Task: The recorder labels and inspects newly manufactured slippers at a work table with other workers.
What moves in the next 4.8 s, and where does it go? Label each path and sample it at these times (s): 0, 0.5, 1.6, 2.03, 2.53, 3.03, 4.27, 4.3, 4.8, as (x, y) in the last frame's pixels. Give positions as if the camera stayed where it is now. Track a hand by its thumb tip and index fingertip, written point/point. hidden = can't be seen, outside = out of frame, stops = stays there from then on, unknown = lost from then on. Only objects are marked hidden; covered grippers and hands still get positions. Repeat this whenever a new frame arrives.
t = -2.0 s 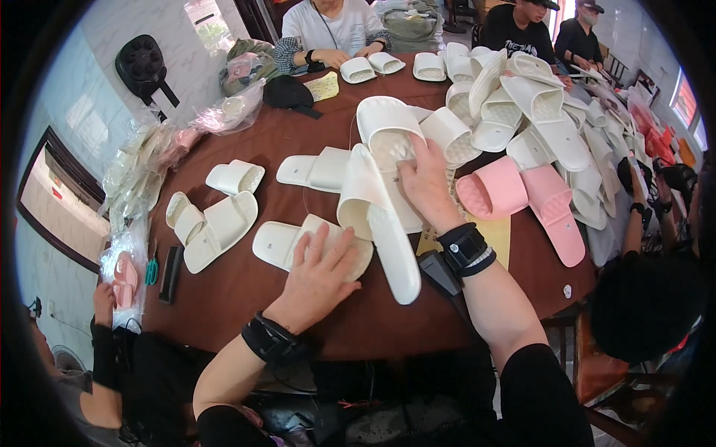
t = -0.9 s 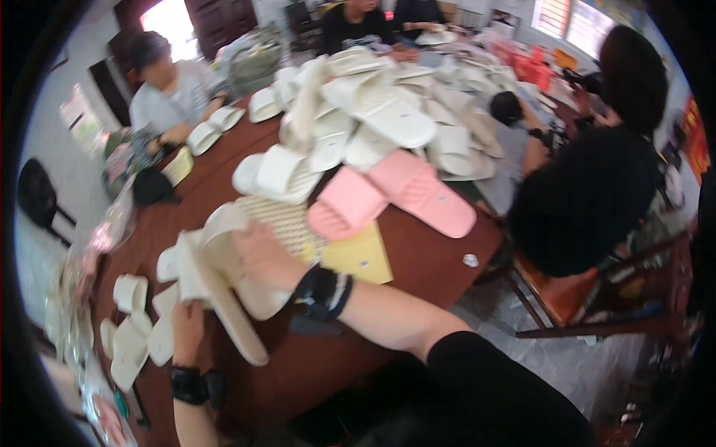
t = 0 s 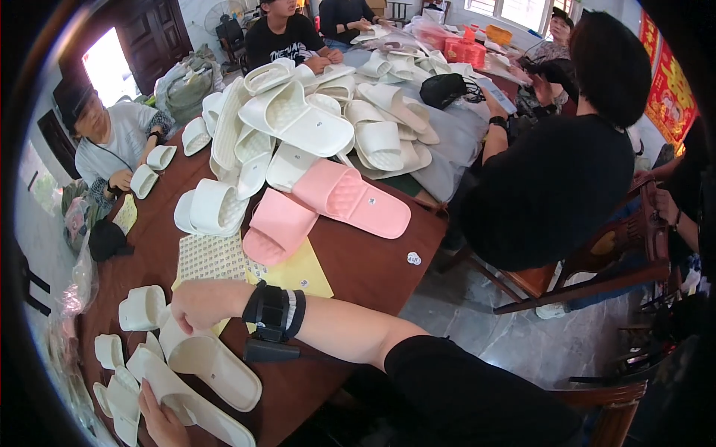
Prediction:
white slide slipper: (185, 400) (201, 404) (189, 404) stops
small size number sticker: (304, 284) (304, 284) (304, 284) (304, 284) (304, 284) (305, 284) hidden hidden (209, 423)
left hand: (162, 406)/(145, 380) (197, 425)/(162, 403) (256, 415)/(234, 399) (255, 411)/(224, 393) (254, 410)/(224, 394) (253, 412)/(225, 395) (249, 414)/(236, 404) (245, 419)/(233, 409) (230, 426)/(215, 417)
right hand: (202, 326)/(194, 329) (205, 337)/(178, 317) (205, 345)/(192, 335) (238, 275)/(230, 271) (311, 274)/(299, 267) (314, 272)/(300, 266) (196, 419)/(189, 420) (198, 416)/(190, 417) (213, 411)/(204, 412)

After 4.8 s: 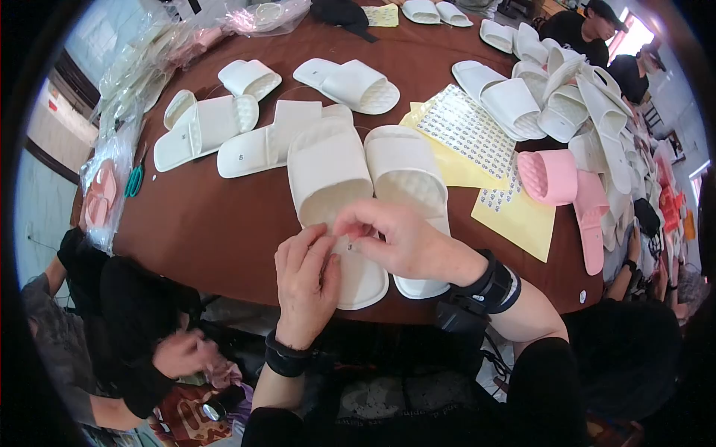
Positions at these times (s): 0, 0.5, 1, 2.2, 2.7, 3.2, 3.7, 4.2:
left hand: (331, 259)/(331, 239) (321, 260)/(324, 246) (321, 262)/(328, 249) (329, 277)/(347, 257) (319, 277)/(337, 252) (327, 271)/(345, 242) (328, 274)/(343, 245) (320, 274)/(329, 250)
right hand: (358, 237)/(345, 228) (356, 245)/(346, 237) (359, 246)/(345, 239) (367, 256)/(358, 255) (365, 247)/(355, 245) (348, 232)/(354, 232) (338, 236)/(346, 237) (341, 243)/(343, 240)

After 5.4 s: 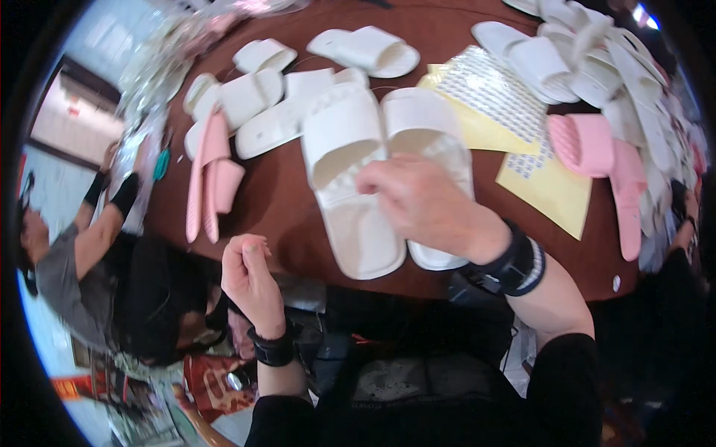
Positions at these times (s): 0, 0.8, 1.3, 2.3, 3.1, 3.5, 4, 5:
left hand: (250, 242)/(261, 248) (242, 270)/(236, 259) (249, 264)/(240, 251) (241, 255)/(243, 253) (242, 255)/(243, 252) (253, 268)/(257, 266) (277, 280)/(286, 273) (322, 226)/(329, 226)
right hand: (382, 190)/(370, 187) (391, 196)/(376, 197) (393, 195)/(378, 197) (391, 199)/(374, 199) (386, 202)/(371, 204) (376, 207)/(360, 206) (557, 157)/(550, 147) (531, 180)/(520, 163)

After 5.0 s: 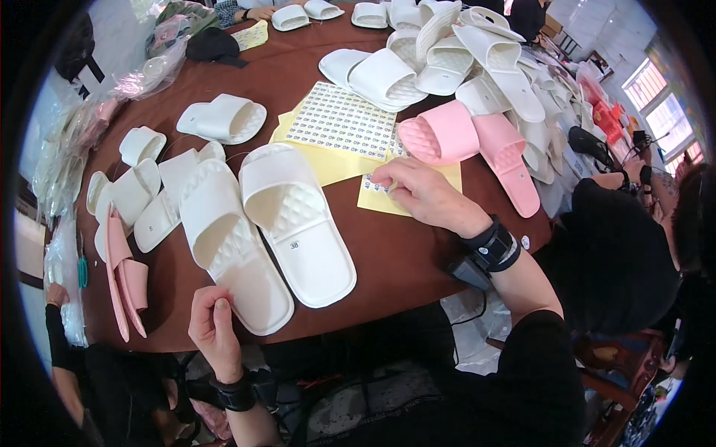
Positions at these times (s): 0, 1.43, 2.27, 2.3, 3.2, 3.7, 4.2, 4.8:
right hand: (396, 190)/(379, 179) (397, 187)/(378, 173) (382, 180)/(373, 172) (379, 181)/(368, 175) (383, 176)/(375, 167) (382, 169)/(374, 161) (383, 166)/(376, 157) (384, 166)/(378, 155)

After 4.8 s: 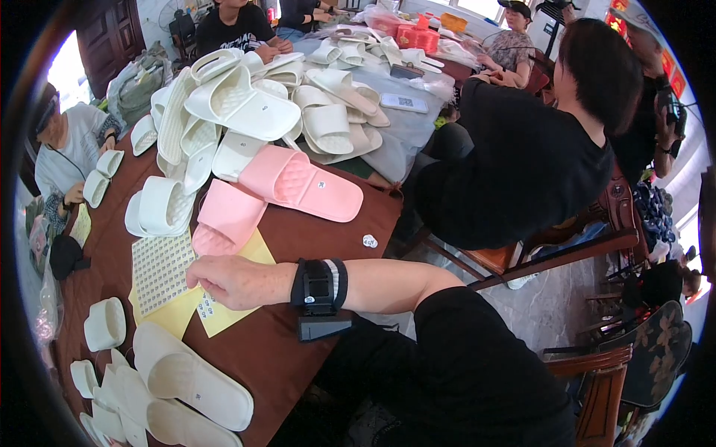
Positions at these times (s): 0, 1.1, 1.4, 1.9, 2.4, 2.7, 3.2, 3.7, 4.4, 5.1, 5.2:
small size 40 sticker: hidden (203, 420) (216, 404) (401, 233) (509, 175) (510, 140) (311, 347) (197, 431) (202, 429) (198, 434) (201, 436)
left hand: outside outside/(200, 444) outside outside/(202, 446) outside/(197, 442) outside/(197, 441) (202, 445)/(201, 442) outside/(202, 444) (222, 443)/(204, 434) stops
right hand: (205, 287)/(194, 283) (203, 403)/(176, 411) (216, 389)/(189, 395) (417, 227)/(396, 215) (516, 171)/(509, 159) (531, 125)/(508, 100) outside (185, 425)/(180, 422) (184, 421)/(181, 418) (187, 424)/(184, 425) (188, 418)/(186, 421)

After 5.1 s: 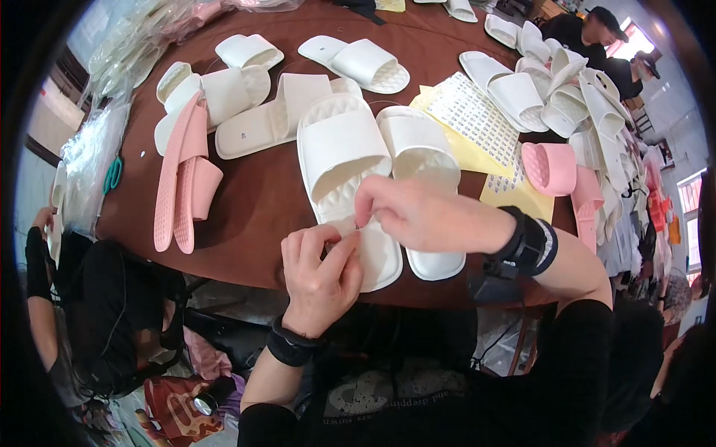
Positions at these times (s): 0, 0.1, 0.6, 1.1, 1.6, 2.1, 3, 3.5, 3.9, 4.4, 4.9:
left hand: (345, 254)/(355, 237) (345, 253)/(354, 237) (343, 251)/(349, 240) (323, 245)/(328, 236) (302, 233)/(307, 230) (301, 230)/(304, 221) (290, 230)/(294, 224) (292, 232)/(288, 219) (302, 243)/(311, 240) (303, 241)/(311, 237) (298, 213)/(290, 178)
right hand: (380, 211)/(369, 207) (387, 210)/(374, 207) (396, 209)/(384, 204) (446, 150)/(438, 133) (431, 155)/(425, 136) (389, 175)/(388, 173) (392, 188)/(395, 184) (395, 192)/(393, 188) (416, 196)/(414, 190) (428, 185)/(423, 169) (426, 181)/(416, 154)

